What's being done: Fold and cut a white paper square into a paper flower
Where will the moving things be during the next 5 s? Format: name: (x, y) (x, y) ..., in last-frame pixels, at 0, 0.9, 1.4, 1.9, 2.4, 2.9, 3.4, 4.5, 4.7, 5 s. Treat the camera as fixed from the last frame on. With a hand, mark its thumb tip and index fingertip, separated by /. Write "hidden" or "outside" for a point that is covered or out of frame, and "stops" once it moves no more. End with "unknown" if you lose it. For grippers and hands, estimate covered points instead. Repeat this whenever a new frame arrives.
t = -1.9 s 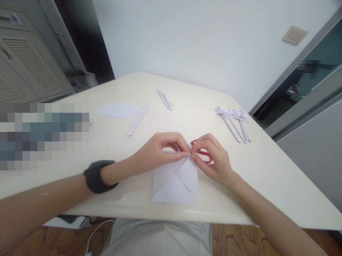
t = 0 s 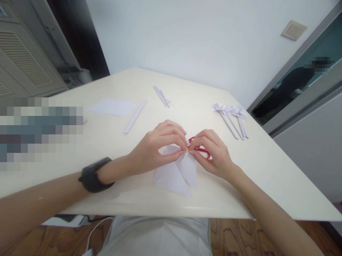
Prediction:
red-handled scissors: (193, 145) (199, 135) (204, 137) (191, 143) (192, 143) (193, 144) (194, 144) (194, 144) (194, 144) (198, 137)
left hand: (183, 151)/(187, 153) (183, 145)/(183, 146) (182, 143)/(182, 144) (182, 141)/(185, 139) (183, 141)/(184, 139) (183, 141)/(185, 140) (182, 141)/(183, 141) (183, 140)/(185, 141) stops
right hand: (193, 151)/(191, 150) (200, 137)/(198, 135) (195, 145)/(200, 136) (188, 156)/(193, 140) (189, 152)/(194, 139) (194, 153)/(198, 142) (193, 151)/(197, 140) (195, 151)/(197, 141) (195, 152)/(198, 143) (196, 142)/(201, 137)

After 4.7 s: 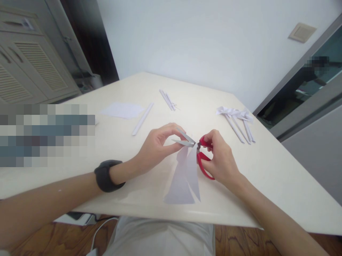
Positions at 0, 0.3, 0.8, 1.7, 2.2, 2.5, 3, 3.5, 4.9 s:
white paper square with diagonal slits: (184, 174) (187, 171) (182, 168) (185, 171) (184, 170) (184, 162) (192, 161) (188, 173) (187, 175)
red-handled scissors: (199, 147) (204, 140) (199, 148) (201, 152) stops
left hand: (189, 143)/(190, 143) (189, 141)/(189, 144) (187, 147)/(188, 144) (187, 151)/(189, 143) (190, 159)/(192, 147) (188, 151)/(189, 145) (188, 159)/(193, 149) (191, 155)/(191, 156) (191, 151)/(191, 154)
right hand: (200, 155)/(204, 146) (201, 145)/(206, 140) (204, 151)/(200, 147) (192, 152)/(189, 150) (195, 148)/(193, 152) (196, 147)/(194, 141) (201, 145)/(200, 148) (197, 152)/(194, 151) (196, 152)/(192, 152)

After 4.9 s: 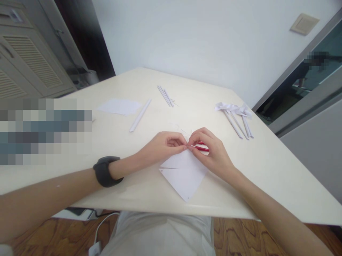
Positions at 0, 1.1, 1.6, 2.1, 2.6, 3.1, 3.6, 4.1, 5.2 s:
left hand: (189, 146)/(189, 149) (190, 149)/(188, 149) (187, 153)/(186, 155) (188, 149)/(187, 152) (192, 147)/(189, 151) (190, 146)/(189, 151) (192, 146)/(188, 153) (189, 148)/(189, 153) (188, 147)/(190, 151)
right hand: (193, 147)/(190, 147) (197, 147)/(188, 148) (189, 154)/(189, 152) (191, 150)/(190, 150) (189, 147)/(191, 149) (194, 143)/(193, 147) (192, 146)/(192, 148) (194, 143)/(193, 147) (191, 146)/(192, 149)

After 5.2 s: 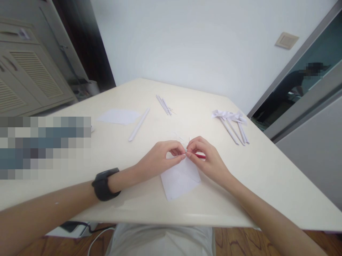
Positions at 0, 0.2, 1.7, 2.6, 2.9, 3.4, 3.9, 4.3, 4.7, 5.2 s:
white paper square with diagonal slits: (180, 174) (180, 175) (172, 187) (172, 181) (171, 180) (173, 178) (171, 178) (166, 167) (168, 163) (166, 166)
red-handled scissors: (196, 154) (196, 154) (196, 154) (196, 154) (196, 154) (196, 154) (196, 154) (196, 154) (194, 153) (196, 142)
left hand: (185, 155)/(187, 159) (186, 156)/(185, 158) (183, 161)/(184, 162) (186, 155)/(185, 158) (185, 155)/(187, 159) (186, 157)/(190, 159) (187, 158)/(189, 158) (183, 153)/(185, 155) (182, 146)/(183, 147) (183, 146)/(182, 147)
right hand: (188, 154)/(189, 157) (187, 155)/(188, 158) (191, 162)/(186, 165) (192, 157)/(190, 157) (192, 158)/(191, 157) (194, 157)/(192, 157) (193, 158)/(190, 158) (191, 155)/(190, 150) (200, 157)/(197, 153) (198, 150)/(199, 144)

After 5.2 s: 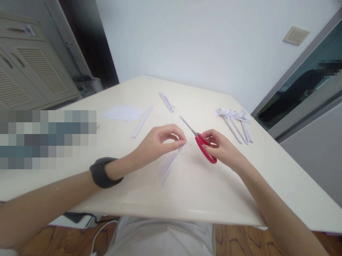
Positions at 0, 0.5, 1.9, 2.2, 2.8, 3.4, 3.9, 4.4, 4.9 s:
white paper square with diagonal slits: (169, 162) (169, 162) (171, 165) (174, 165) (172, 169) (173, 162) (174, 162) (176, 170) (180, 175)
red-handled scissors: (199, 139) (197, 147) (194, 149) (195, 149) (196, 148) (195, 148) (199, 148) (200, 145) (197, 147)
left hand: (186, 142)/(185, 144) (187, 145)/(189, 144) (188, 146)/(187, 146) (187, 147)/(188, 146) (188, 146)/(189, 146) (185, 146)/(185, 146) (187, 145)/(186, 146) (187, 147)/(186, 145) (184, 153)/(186, 147)
right hand: (201, 147)/(202, 141) (189, 156)/(200, 144) (195, 153)/(198, 144) (194, 154)/(200, 147) (193, 156)/(200, 145) (197, 157)/(198, 144) (195, 150)/(204, 148) (202, 148)/(203, 145) (191, 152)/(187, 149)

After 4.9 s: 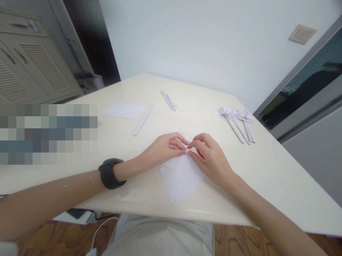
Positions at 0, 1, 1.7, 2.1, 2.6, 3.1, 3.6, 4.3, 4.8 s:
white paper square with diagonal slits: (181, 174) (180, 175) (187, 168) (183, 164) (184, 156) (184, 157) (183, 152) stops
left hand: (185, 152)/(188, 146) (186, 149)/(188, 144) (186, 164)/(191, 160) (186, 155)/(185, 156) (184, 152)/(189, 146) (186, 153)/(189, 143) (185, 148)/(188, 142) (185, 150)/(187, 148) (184, 150)/(187, 148)
right hand: (192, 151)/(188, 148) (191, 152)/(188, 152) (199, 146)/(193, 146) (196, 150)/(191, 149) (193, 153)/(188, 153) stops

